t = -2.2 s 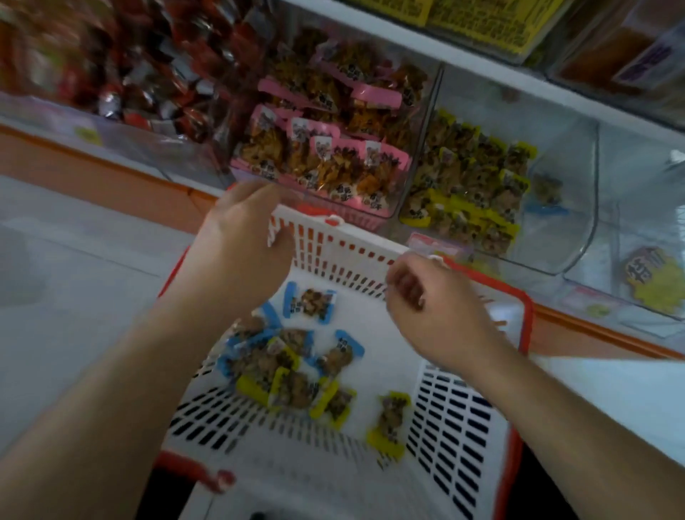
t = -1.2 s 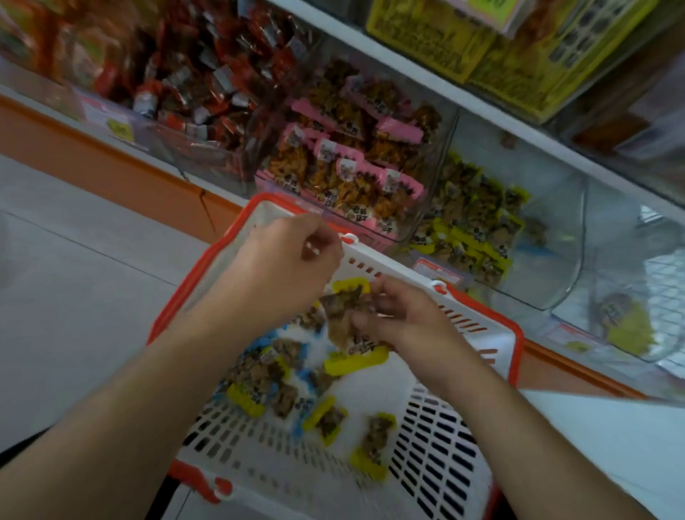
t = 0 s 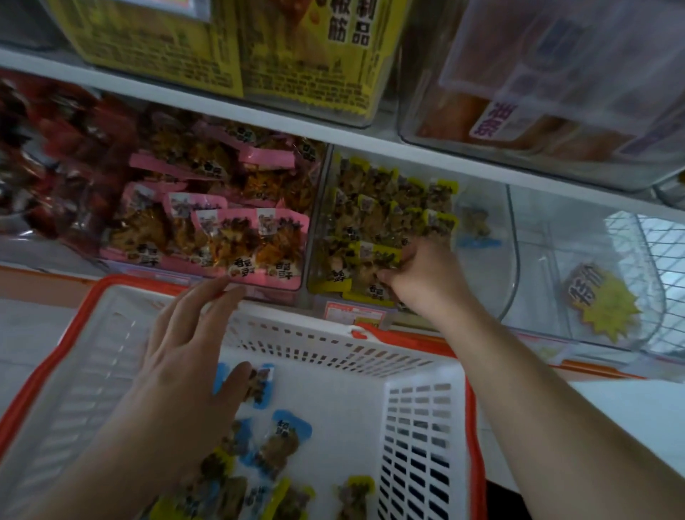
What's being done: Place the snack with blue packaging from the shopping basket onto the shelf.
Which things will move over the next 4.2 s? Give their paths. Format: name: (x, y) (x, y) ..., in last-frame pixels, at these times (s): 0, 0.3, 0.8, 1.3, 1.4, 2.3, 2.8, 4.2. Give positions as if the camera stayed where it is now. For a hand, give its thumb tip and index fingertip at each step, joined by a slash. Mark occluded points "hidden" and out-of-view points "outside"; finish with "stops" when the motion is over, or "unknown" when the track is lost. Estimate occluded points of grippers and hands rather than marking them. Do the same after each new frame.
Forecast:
yellow snack packet: (195, 492) (195, 492) (195, 492) (189, 492) (183, 487) (352, 340) (439, 259) (410, 278)
yellow snack packet: (289, 502) (289, 502) (289, 502) hidden hidden hidden hidden outside
left hand: (248, 370)/(240, 285) (248, 370)/(244, 284) (147, 329)/(137, 271) (105, 391)/(81, 332) (103, 383)/(77, 339) (334, 358)/(356, 321) (436, 254)/(450, 236) (101, 451)/(55, 353)
right hand: (376, 269)/(397, 262) (378, 267)/(400, 262) (253, 374)/(260, 381) (213, 488)/(207, 450) (198, 496)/(193, 474) (356, 332)/(374, 306) (535, 290)/(540, 270) (296, 516)/(271, 481)

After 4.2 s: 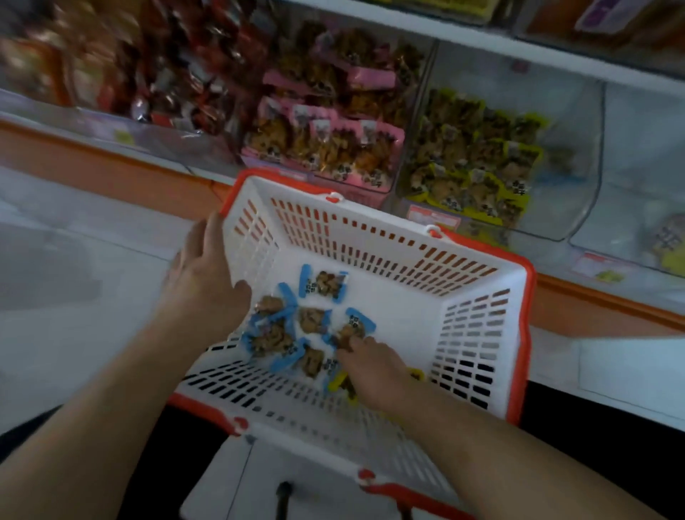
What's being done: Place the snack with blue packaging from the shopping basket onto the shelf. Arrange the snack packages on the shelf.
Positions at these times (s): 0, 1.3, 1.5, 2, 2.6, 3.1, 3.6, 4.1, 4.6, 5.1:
yellow snack packet: (345, 383) (349, 230) (360, 222) (511, 190) (511, 202) stops
yellow snack packet: (416, 376) (416, 376) (416, 376) (416, 376) (416, 376) (416, 376) (409, 362) (357, 267) (373, 218) (443, 183)
left hand: (244, 284)/(217, 214) (337, 231)/(322, 194) (350, 226)/(343, 194) (515, 198)/(528, 169) (518, 199)/(527, 180) (412, 371)/(392, 359) (417, 365)/(403, 368) (350, 230)/(363, 250) (342, 210)/(352, 218) (376, 256)/(378, 248)
right hand: (360, 377)/(341, 353) (348, 261)/(347, 270) (365, 250)/(372, 262) (605, 189)/(597, 193) (597, 201)/(582, 207) (458, 264)/(475, 288) (418, 273)/(425, 287) (385, 274)/(387, 278) (381, 232)/(389, 217) (451, 177)/(464, 142)

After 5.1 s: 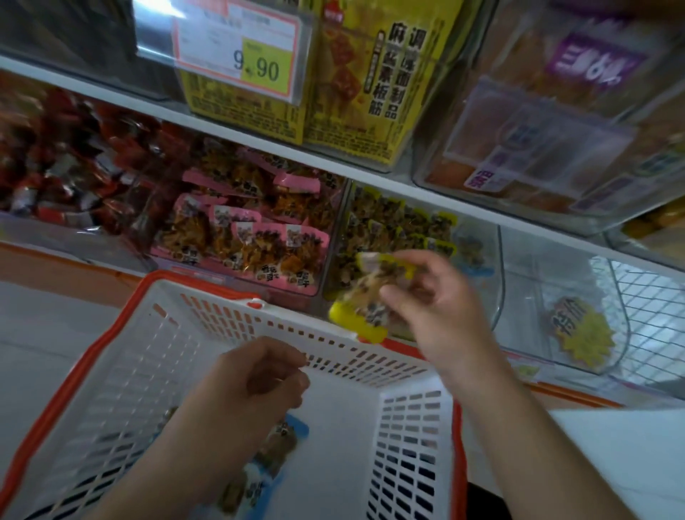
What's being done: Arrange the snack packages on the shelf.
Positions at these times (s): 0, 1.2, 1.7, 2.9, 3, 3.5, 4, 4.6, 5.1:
yellow snack packet: (372, 295) (377, 196) (373, 201) stops
blue snack packet: (278, 445) (278, 445) (278, 445) (334, 430) (358, 437) outside (584, 452) (498, 257) (493, 258)
left hand: (304, 379)/(305, 370) (206, 352)/(170, 292) (122, 355)/(104, 310) (289, 509)/(298, 501) outside outside outside (492, 355)/(457, 302) (492, 362)/(451, 306)
right hand: (379, 289)/(389, 259) (363, 199)/(400, 187) (319, 374)/(311, 359) outside/(339, 418) outside/(392, 420) outside outside (525, 250)/(528, 251) (523, 263)/(534, 259)

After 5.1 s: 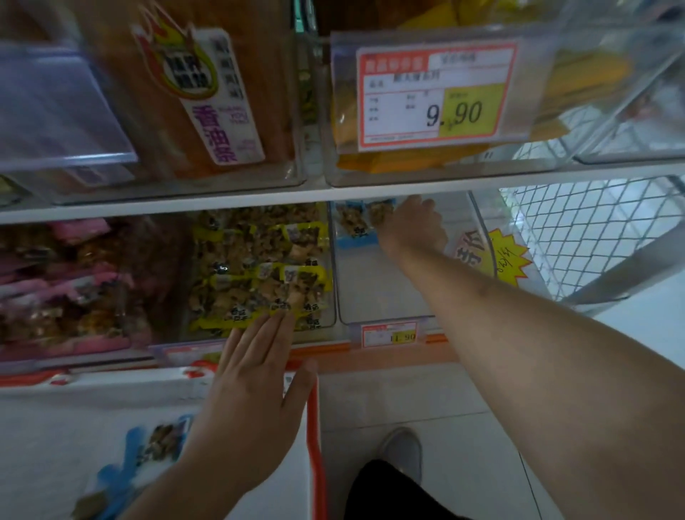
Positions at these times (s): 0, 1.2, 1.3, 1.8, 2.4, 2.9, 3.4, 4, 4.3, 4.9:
blue snack packet: hidden (146, 507) (156, 505) outside outside (179, 490) (357, 279) (361, 257) stops
left hand: (308, 358)/(285, 300) outside outside outside outside outside/(129, 514) (277, 352)/(274, 317) (298, 362)/(261, 299) (289, 363)/(265, 301) outside
right hand: (400, 213)/(415, 203) outside/(152, 472) outside/(164, 474) outside outside (195, 482)/(186, 448) (368, 282)/(381, 254) (364, 250)/(376, 246) (373, 242)/(381, 251) (158, 509)/(149, 509)

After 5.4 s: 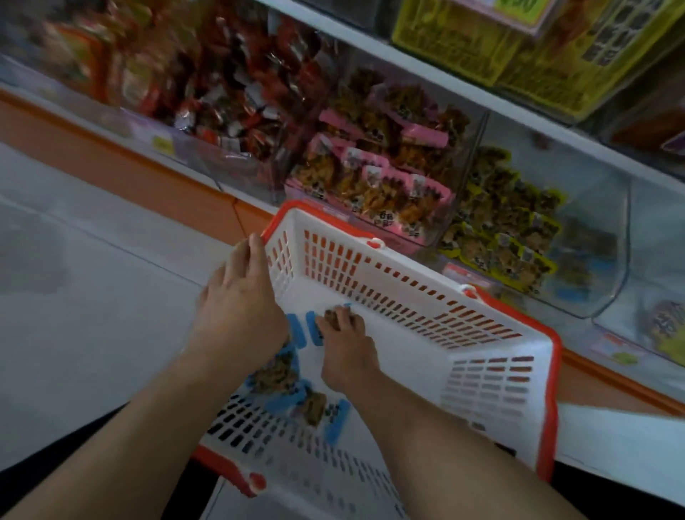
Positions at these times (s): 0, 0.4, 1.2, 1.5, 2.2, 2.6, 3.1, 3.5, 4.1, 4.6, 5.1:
blue snack packet: (330, 322) (352, 330) (476, 333) (590, 311) (584, 273) (592, 274) stops
blue snack packet: (317, 410) (317, 410) (317, 410) (317, 410) (317, 410) (317, 410) (317, 410) (307, 404) (371, 363) (419, 304) (433, 319)
left hand: (271, 305)/(249, 229) (302, 270)/(309, 252) (496, 333)/(490, 302) (629, 335)/(660, 299) (590, 320)/(659, 259) (596, 325)/(670, 277) (272, 313)/(279, 242) (259, 312)/(266, 252) (338, 274)/(343, 255) (397, 257)/(410, 271) (429, 265)/(446, 279)
right hand: (333, 362)/(321, 312) (354, 342)/(352, 324) (516, 351)/(528, 317) (636, 327)/(670, 297) (632, 281)/(623, 260) (661, 317)/(658, 304) (368, 408)/(361, 386) (309, 413)/(322, 392) (379, 358)/(390, 349) (464, 280)/(455, 284) (471, 308)/(484, 275)

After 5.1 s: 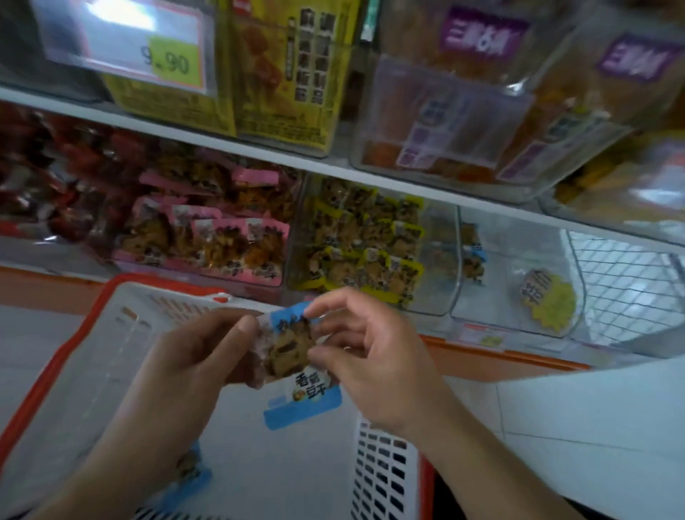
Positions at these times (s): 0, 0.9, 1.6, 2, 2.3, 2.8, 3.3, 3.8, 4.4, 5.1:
blue snack packet: (294, 365) (457, 292) hidden hidden hidden (450, 290) stops
blue snack packet: (176, 411) (176, 411) (176, 411) (176, 411) (177, 405) (198, 386) (261, 360) (259, 334) (268, 327) (503, 287)
left hand: (252, 318)/(273, 328) (431, 340)/(416, 287) (262, 324)/(279, 293) (86, 391)/(75, 334) (77, 387)/(87, 352) (92, 328)/(107, 304) (248, 344)/(237, 353) (234, 323)/(246, 313) (258, 345)/(263, 298) (428, 344)/(408, 284)
right hand: (312, 350)/(307, 316) (473, 289)/(465, 283) (493, 289)/(481, 295) (194, 433)/(197, 402) (160, 412)/(185, 387) (178, 390)/(206, 362) (286, 314)/(276, 332) (286, 353)/(265, 351) (278, 341)/(267, 288) (509, 292)/(511, 268)

